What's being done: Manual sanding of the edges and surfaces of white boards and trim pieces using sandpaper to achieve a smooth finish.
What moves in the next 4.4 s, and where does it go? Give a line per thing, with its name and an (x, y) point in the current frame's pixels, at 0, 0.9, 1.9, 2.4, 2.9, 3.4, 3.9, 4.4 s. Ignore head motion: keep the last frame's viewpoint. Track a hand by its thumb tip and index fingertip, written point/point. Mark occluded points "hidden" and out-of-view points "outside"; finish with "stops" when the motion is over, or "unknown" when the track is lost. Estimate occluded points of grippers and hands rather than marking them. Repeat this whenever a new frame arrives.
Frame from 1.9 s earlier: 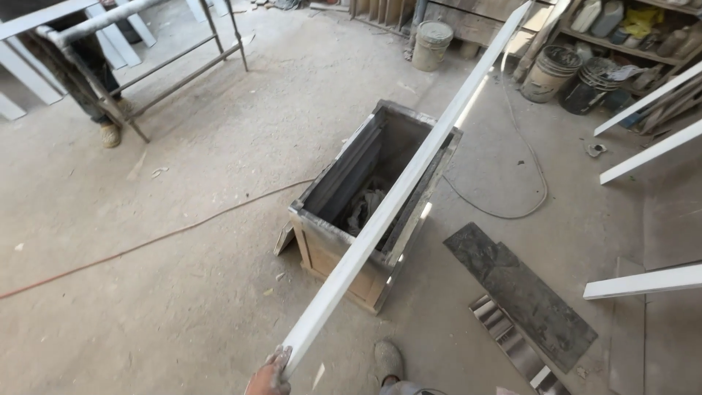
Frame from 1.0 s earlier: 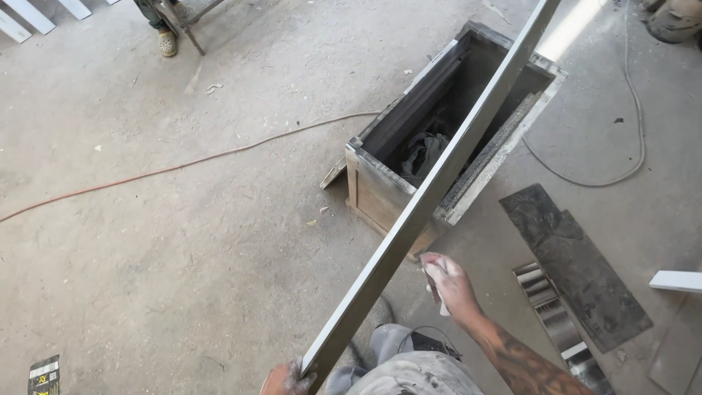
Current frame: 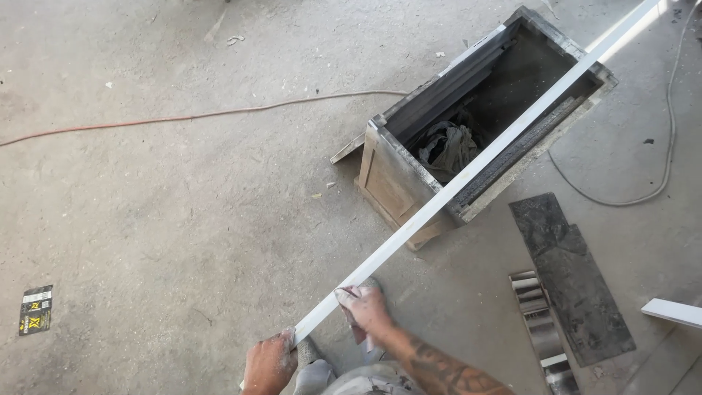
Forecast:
folded sandpaper piece: (354, 319) (432, 249) (434, 247) (426, 251) (409, 257) (419, 252) (423, 248) (422, 256)
right hand: (344, 289)/(347, 300) (418, 227)/(418, 238) (417, 222)/(420, 234) (413, 224)/(417, 244) (401, 224)/(410, 245) (416, 223)/(417, 227) (414, 222)/(416, 228) (406, 229)/(407, 234)

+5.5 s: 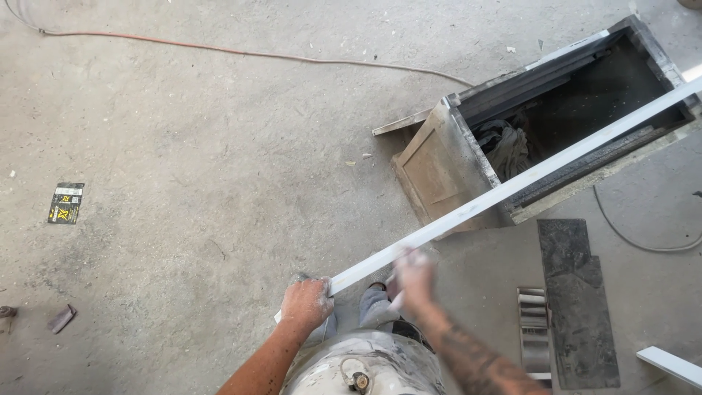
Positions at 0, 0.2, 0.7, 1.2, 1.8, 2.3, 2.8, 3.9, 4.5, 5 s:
long white trim board: (507, 190) (507, 189) (506, 191) (507, 190) (502, 193) (501, 190) (504, 191) (502, 193) (495, 198) (489, 209)
folded sandpaper piece: (396, 283) (388, 288) (398, 284) (382, 294) (393, 290) (407, 277) (408, 278) (402, 286) (400, 275) (315, 338)
left hand: (326, 297)/(323, 295) (324, 298)/(321, 296) (325, 299)/(321, 295) (327, 299)/(323, 296) (330, 305)/(328, 298) (325, 299)/(322, 297) (326, 300)/(322, 297) (328, 296)/(322, 295) (315, 307)/(310, 301) (285, 317)/(285, 310)
right hand: (403, 246)/(397, 259) (375, 259)/(378, 262) (386, 252)/(390, 266) (373, 262)/(374, 269) (389, 259)/(389, 269) (411, 247)/(410, 249) (402, 248)/(403, 253) (396, 249)/(398, 257) (408, 242)/(405, 250) (303, 304)/(314, 303)

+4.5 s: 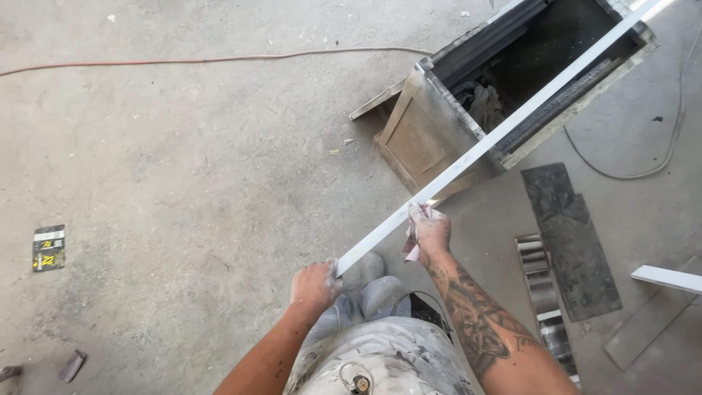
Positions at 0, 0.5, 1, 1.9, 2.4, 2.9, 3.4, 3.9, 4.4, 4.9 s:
long white trim board: (488, 143) (484, 154) (474, 162) (464, 169) (465, 169) (461, 171) stops
folded sandpaper piece: (412, 238) (346, 313) (336, 321) (350, 310) (366, 316) (374, 290) (373, 288) (369, 289) (372, 287) (368, 294)
left hand: (338, 285)/(332, 281) (311, 302)/(309, 296) (314, 302)/(310, 304) (314, 306)/(311, 309) stops
right hand: (413, 205)/(411, 213) (328, 283)/(336, 281) (321, 286)/(327, 293) (334, 279)/(343, 282) (357, 275)/(364, 282) (361, 260)/(368, 263) (363, 259)/(368, 263) (359, 258)/(366, 262) (361, 254)/(367, 261) (353, 264)/(360, 267)

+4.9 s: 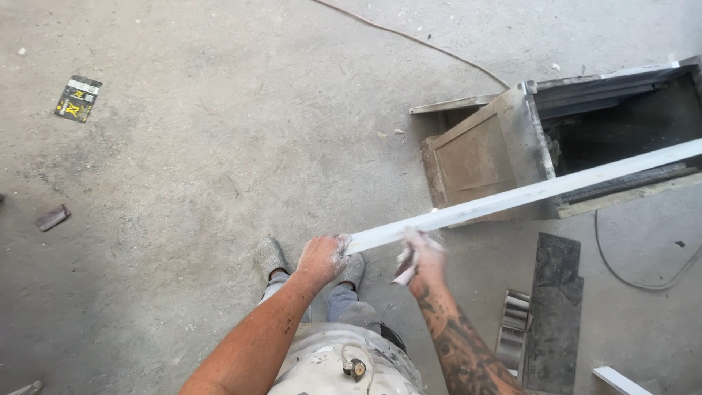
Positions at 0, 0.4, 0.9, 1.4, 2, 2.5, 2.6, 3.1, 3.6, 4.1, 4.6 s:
long white trim board: (551, 188) (554, 187) (554, 186) (553, 187) (544, 186) (543, 183) (541, 184) (555, 180) (568, 185) (569, 189) (549, 188)
folded sandpaper piece: (406, 263) (405, 268) (416, 266) (419, 261) (359, 278) (355, 278) (411, 256) (447, 245) (457, 302) (412, 285) (368, 267)
right hand: (404, 231)/(408, 236) (410, 228)/(413, 238) (414, 228)/(416, 239) (411, 229)/(416, 235) (357, 239)/(359, 247) (347, 241)/(354, 247) (410, 220)/(411, 229) (445, 217)/(440, 227) (462, 303)/(456, 299) (428, 364)/(431, 351) (363, 268)/(360, 252)

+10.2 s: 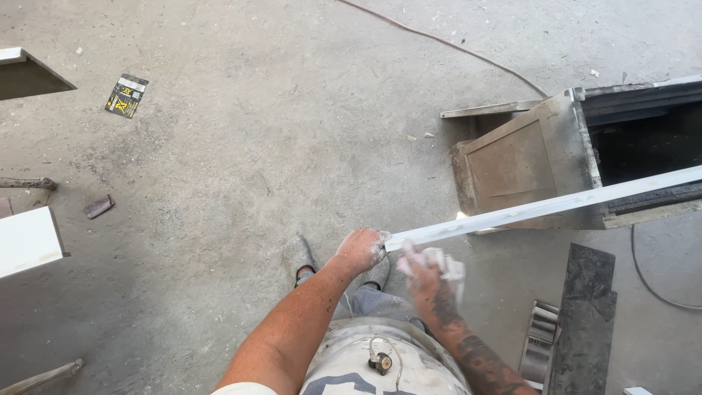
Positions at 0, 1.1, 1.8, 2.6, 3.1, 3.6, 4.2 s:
long white trim board: (593, 196) (646, 190) (654, 170) (666, 174) (651, 182) (654, 181) (659, 184)
folded sandpaper piece: (407, 263) (448, 247) (536, 296) outside (635, 204) (650, 202) (644, 203)
left hand: (385, 249)/(381, 250) (422, 240)/(417, 243) (470, 223)/(469, 213) (486, 225)/(482, 227) (496, 232)/(491, 232) (488, 232)/(488, 235) (490, 233)/(488, 238)
right hand: (413, 273)/(406, 245) (445, 246)/(458, 222) (537, 291)/(533, 288) outside (629, 216)/(624, 205) (647, 204)/(639, 206) (639, 213)/(636, 200)

